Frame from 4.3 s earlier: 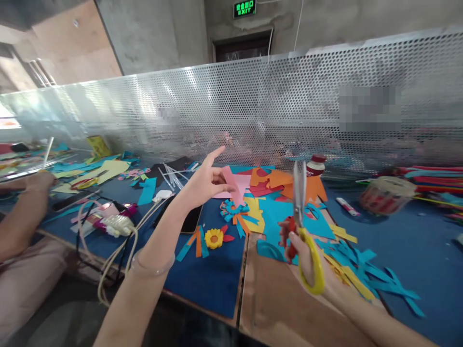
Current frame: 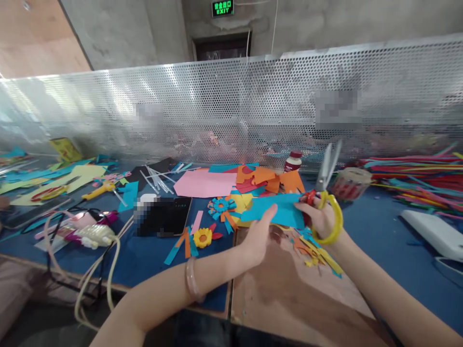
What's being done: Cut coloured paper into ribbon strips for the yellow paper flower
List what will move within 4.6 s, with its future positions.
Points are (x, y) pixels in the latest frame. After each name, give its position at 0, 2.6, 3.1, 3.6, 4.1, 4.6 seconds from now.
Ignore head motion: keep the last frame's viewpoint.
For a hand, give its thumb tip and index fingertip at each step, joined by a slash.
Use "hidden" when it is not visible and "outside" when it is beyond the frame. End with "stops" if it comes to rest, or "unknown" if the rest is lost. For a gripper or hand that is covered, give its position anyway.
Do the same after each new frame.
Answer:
yellow and red handled scissors: (322, 198) (299, 210) stops
large blue paper sheet with hole: (276, 210) (276, 191) (275, 197) (275, 198) stops
pink paper strip: (197, 222) (197, 222) (197, 222) (197, 224) (197, 220) (250, 229)
left hand: (275, 209)/(285, 221) (264, 218)/(265, 219) (199, 224)/(198, 212) (201, 223)/(199, 214) (201, 218)/(200, 210) (256, 226)/(254, 195)
right hand: (293, 201)/(301, 203) (277, 212)/(291, 219) (280, 212)/(298, 221) stops

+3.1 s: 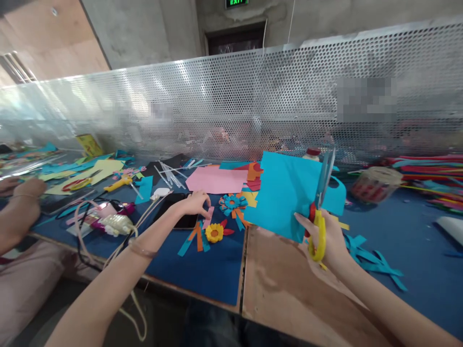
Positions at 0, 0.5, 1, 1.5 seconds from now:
pink paper strip: (209, 217) (208, 219) (209, 215) (269, 227)
left hand: (210, 219)/(208, 208) (212, 219)/(210, 209) (211, 214)/(210, 206) (270, 225)/(268, 193)

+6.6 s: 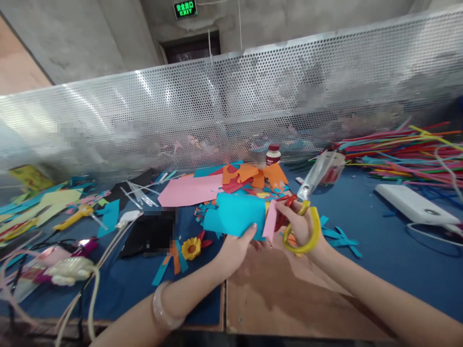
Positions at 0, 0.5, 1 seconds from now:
yellow and red handled scissors: (302, 205) (201, 192) (204, 191)
large blue paper sheet with hole: (237, 215) (241, 205) (238, 221)
pink paper strip: (270, 222) (181, 214) (167, 230)
left hand: (259, 224)/(268, 234) (248, 226)/(259, 230) (247, 228)/(250, 228)
right hand: (277, 203)/(280, 209) (186, 187)/(186, 195) (198, 189)/(203, 200)

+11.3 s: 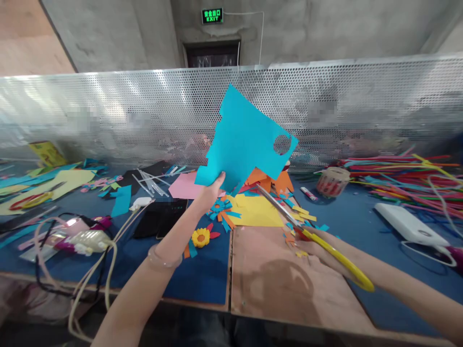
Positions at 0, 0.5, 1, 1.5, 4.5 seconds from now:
yellow and red handled scissors: (304, 231) (305, 229) (307, 228) (308, 229) (268, 210)
large blue paper sheet with hole: (245, 143) (262, 154) (272, 163) (272, 163) (227, 146)
left hand: (227, 172)/(224, 161) (237, 182)/(238, 172) (243, 188)/(241, 174) (246, 188)/(246, 175) (219, 171)/(221, 166)
right hand: (292, 237)/(297, 242) (296, 241)/(294, 238) (295, 240)/(295, 237) (298, 240)/(299, 241) (270, 213)/(278, 214)

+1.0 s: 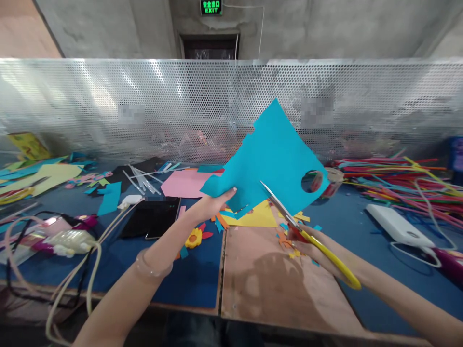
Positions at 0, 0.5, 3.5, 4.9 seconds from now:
yellow and red handled scissors: (300, 229) (301, 231) (262, 210) (263, 221)
large blue paper sheet with hole: (268, 162) (267, 162) (222, 143) hidden
left hand: (236, 188)/(236, 173) (239, 188)/(240, 174) (212, 170)/(214, 164) unknown
right hand: (288, 242)/(289, 239) (291, 241)/(292, 243) (264, 213)/(272, 214) (245, 196)/(248, 205)

